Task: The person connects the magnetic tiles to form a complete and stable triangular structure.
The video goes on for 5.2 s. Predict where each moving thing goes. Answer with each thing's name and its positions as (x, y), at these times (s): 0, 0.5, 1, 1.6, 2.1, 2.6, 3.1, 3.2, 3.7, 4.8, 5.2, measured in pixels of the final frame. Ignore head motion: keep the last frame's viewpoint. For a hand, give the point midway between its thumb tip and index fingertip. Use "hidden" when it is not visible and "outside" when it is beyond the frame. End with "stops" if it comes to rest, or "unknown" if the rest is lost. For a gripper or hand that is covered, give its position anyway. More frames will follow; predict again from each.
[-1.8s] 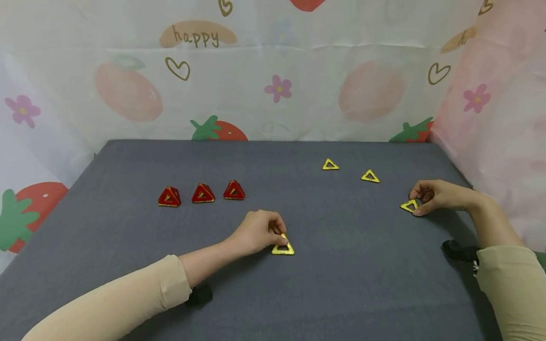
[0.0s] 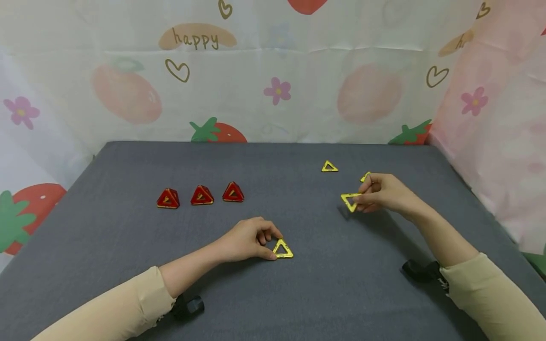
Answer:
yellow and red triangular magnetic tile: (351, 201) (300, 234) (293, 243) (290, 241) (287, 238) (280, 241) (280, 243) (280, 243) (278, 246) (274, 244) (272, 244)
right hand: (347, 197) (301, 224) (293, 232) (288, 233) (285, 233) (278, 234) (282, 246) (281, 249) (280, 247) (279, 242) (278, 242)

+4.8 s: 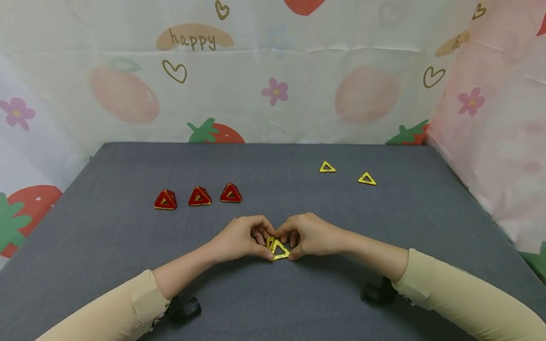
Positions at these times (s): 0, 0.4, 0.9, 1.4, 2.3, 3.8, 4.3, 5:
yellow and red triangular magnetic tile: (327, 168) (327, 168) (327, 168) (327, 168) (326, 168) (327, 170) (309, 186) (292, 228)
right hand: (277, 243) (276, 242) (277, 241) (291, 205) (320, 162) (319, 168) (303, 182) (288, 221)

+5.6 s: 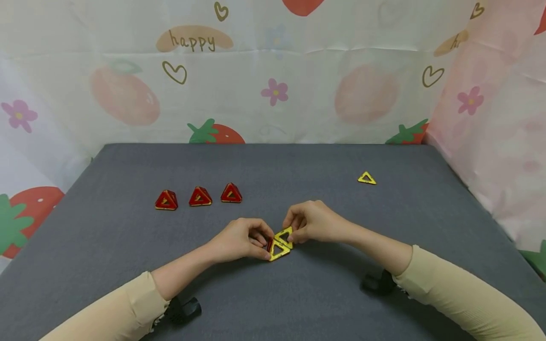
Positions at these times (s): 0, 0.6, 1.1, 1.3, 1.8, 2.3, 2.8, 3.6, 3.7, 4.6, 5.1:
right hand: (283, 230) (276, 239) (276, 241) (277, 242) (276, 242) (285, 221) (315, 180) (355, 168) (356, 169) (355, 176) (353, 177)

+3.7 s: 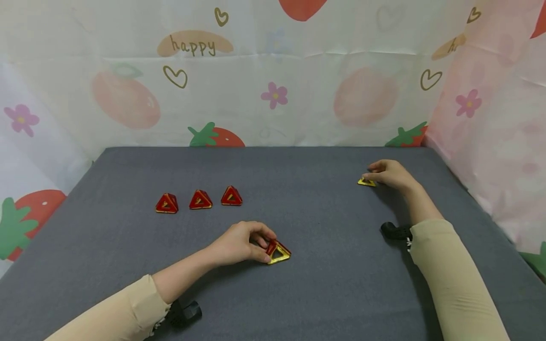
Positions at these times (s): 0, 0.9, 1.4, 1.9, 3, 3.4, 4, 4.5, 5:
yellow and red triangular magnetic tile: (367, 181) (367, 182) (367, 183) (366, 185) (327, 188) (304, 212) (287, 241) (278, 254) (277, 257)
right hand: (356, 171) (354, 178) (352, 179) (355, 179) (322, 190) (301, 211) (282, 238) (276, 245) (276, 245)

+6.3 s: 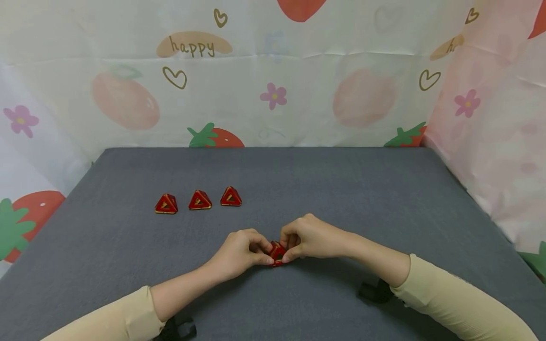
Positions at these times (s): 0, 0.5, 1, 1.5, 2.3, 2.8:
yellow and red triangular magnetic tile: (276, 259) (276, 259) (275, 249) (272, 222) (267, 196) (265, 199)
yellow and red triangular magnetic tile: (272, 251) (272, 251) (271, 242) (268, 215) (263, 191) (262, 194)
yellow and red triangular magnetic tile: (279, 250) (279, 251) (278, 241) (275, 214) (270, 189) (268, 192)
yellow and red triangular magnetic tile: (277, 255) (276, 256) (275, 246) (272, 218) (267, 192) (265, 196)
left hand: (270, 251) (270, 249) (269, 241) (265, 216) (261, 189) (259, 190)
right hand: (281, 252) (281, 252) (279, 243) (273, 216) (267, 190) (264, 190)

